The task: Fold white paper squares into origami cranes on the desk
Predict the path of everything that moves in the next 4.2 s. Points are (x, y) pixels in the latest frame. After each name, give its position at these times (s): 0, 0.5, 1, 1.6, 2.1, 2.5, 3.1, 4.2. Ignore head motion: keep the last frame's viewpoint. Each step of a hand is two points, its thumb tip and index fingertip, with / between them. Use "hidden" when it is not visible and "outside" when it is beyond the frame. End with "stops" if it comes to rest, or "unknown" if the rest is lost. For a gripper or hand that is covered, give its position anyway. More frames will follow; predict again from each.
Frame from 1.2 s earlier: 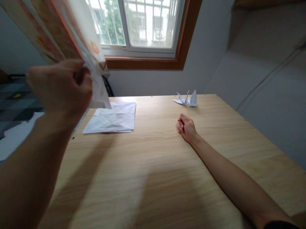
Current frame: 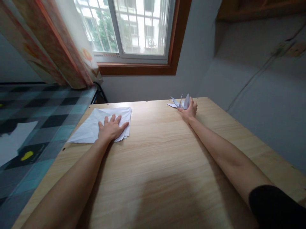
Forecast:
white origami crane paper: (186, 102) (181, 105) (170, 124) (156, 129) (157, 128) (159, 127) (159, 133) (157, 134)
white origami crane: (175, 104) (175, 104) (158, 110) stops
left hand: (128, 122)/(120, 115) (127, 122)/(120, 116) (142, 121)/(139, 118) (159, 134)/(160, 134) (161, 135)/(160, 136) (160, 137)/(157, 131) (161, 139)/(155, 128) (166, 142)/(161, 129)
right hand: (179, 108)/(190, 99) (183, 109)/(183, 108) (175, 124)/(176, 125) (162, 136)/(163, 135) (162, 139)/(166, 135) (162, 136)/(168, 134) (161, 137)/(167, 133) (163, 137)/(165, 135)

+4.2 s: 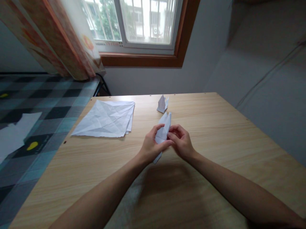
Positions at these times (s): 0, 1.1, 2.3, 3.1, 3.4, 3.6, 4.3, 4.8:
white origami crane paper: (163, 132) (162, 134) (165, 134) (165, 134) (165, 134) (165, 134) (167, 132) (169, 134)
left hand: (170, 141)/(165, 126) (171, 143)/(162, 122) (159, 134)/(164, 136) (167, 136)/(162, 132) (167, 136)/(161, 133) (164, 136)/(161, 131) (166, 133)/(164, 133) (169, 136)/(166, 137)
right hand: (167, 135)/(169, 132) (168, 133)/(171, 127) (172, 130)/(168, 133) (167, 135)/(169, 133) (167, 134)/(169, 132) (168, 132)/(170, 128) (167, 135)/(176, 122) (167, 136)/(170, 133)

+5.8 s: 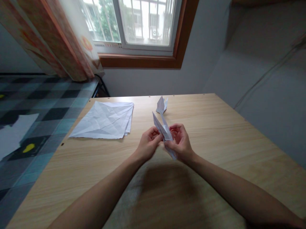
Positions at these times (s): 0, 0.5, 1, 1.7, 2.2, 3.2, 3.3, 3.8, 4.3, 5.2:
white origami crane paper: (165, 133) (153, 124) (161, 127) (152, 128) (164, 136) (169, 145) (169, 143) (171, 130) (166, 136) (168, 141)
left hand: (166, 135)/(163, 134) (155, 127)/(151, 127) (163, 133)/(160, 132) (155, 134)/(153, 127) (168, 138)/(165, 131) (167, 142)/(161, 143) (166, 143)/(161, 144) (167, 142)/(162, 140) (166, 138)/(159, 132) (167, 138)/(157, 140)
right hand: (164, 143)/(171, 130) (165, 137)/(166, 136) (162, 141)/(167, 136) (164, 138)/(164, 137) (164, 137)/(168, 130) (165, 143)/(169, 142) (166, 143)/(169, 141) (173, 132)/(176, 132) (166, 136)/(170, 132) (167, 135)/(167, 130)

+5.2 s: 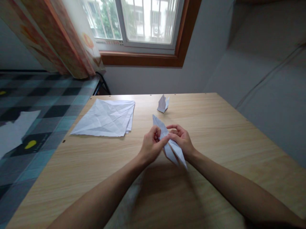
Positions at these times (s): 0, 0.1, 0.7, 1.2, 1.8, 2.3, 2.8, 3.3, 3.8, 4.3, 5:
white origami crane paper: (169, 140) (168, 138) (164, 135) (165, 133) (165, 134) (168, 139) (166, 130) (166, 132) (165, 131) (169, 134) (162, 130)
left hand: (168, 136)/(158, 138) (167, 136)/(156, 138) (165, 134)/(157, 129) (164, 136)/(157, 124) (165, 134)/(159, 132) (170, 137)/(164, 135) (163, 131)/(156, 123) (158, 132)/(160, 131) (166, 137)/(158, 117) (166, 137)/(168, 132) (159, 128)/(152, 118)
right hand: (168, 134)/(168, 129) (169, 132)/(170, 128) (167, 138)/(168, 134) (169, 131)/(170, 125) (170, 131)/(172, 127) (172, 138)/(169, 129) (170, 130)/(174, 125) (172, 130)/(171, 129) (170, 130)/(172, 125) (171, 129)/(175, 128) (166, 137)/(167, 141)

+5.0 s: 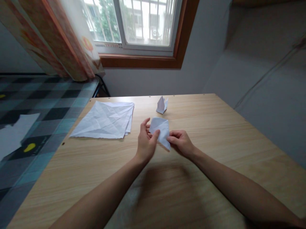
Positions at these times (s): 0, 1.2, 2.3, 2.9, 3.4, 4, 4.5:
white origami crane paper: (161, 132) (162, 136) (165, 135) (158, 129) (168, 138) (168, 132) (168, 125)
left hand: (158, 129)/(151, 120) (156, 126)/(152, 125) (166, 135)/(157, 124) (155, 128)/(154, 128) (162, 136)/(160, 139) (163, 134)/(158, 128) (162, 132)/(155, 127)
right hand: (165, 139)/(166, 142) (177, 142)/(173, 147) (157, 160)/(160, 151) (165, 134)/(171, 136) (163, 136)/(172, 127) (170, 131)/(174, 127) (180, 126)/(182, 125)

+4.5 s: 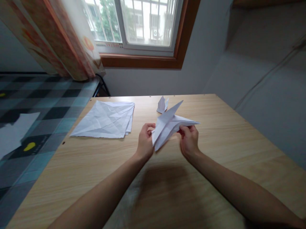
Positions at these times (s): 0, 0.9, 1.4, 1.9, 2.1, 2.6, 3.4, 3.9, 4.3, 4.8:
white origami crane paper: (169, 125) (161, 134) (158, 123) (162, 125) (172, 122) (170, 132) (172, 137) (162, 138) (130, 127) (105, 119)
left hand: (162, 132)/(155, 127) (156, 130)/(154, 132) (148, 130)/(143, 124) (144, 128)/(139, 123) (141, 124)/(139, 121) (155, 127)/(161, 120) (158, 136)/(159, 125) (150, 124)/(149, 117) unknown
right hand: (180, 126)/(182, 125) (173, 130)/(178, 130) (178, 131)/(184, 113) (172, 136)/(175, 137) (182, 132)/(182, 130) (178, 126)/(175, 124) (168, 140)/(165, 127) (181, 124)/(181, 115) (179, 126)/(180, 117) (179, 127)/(179, 121)

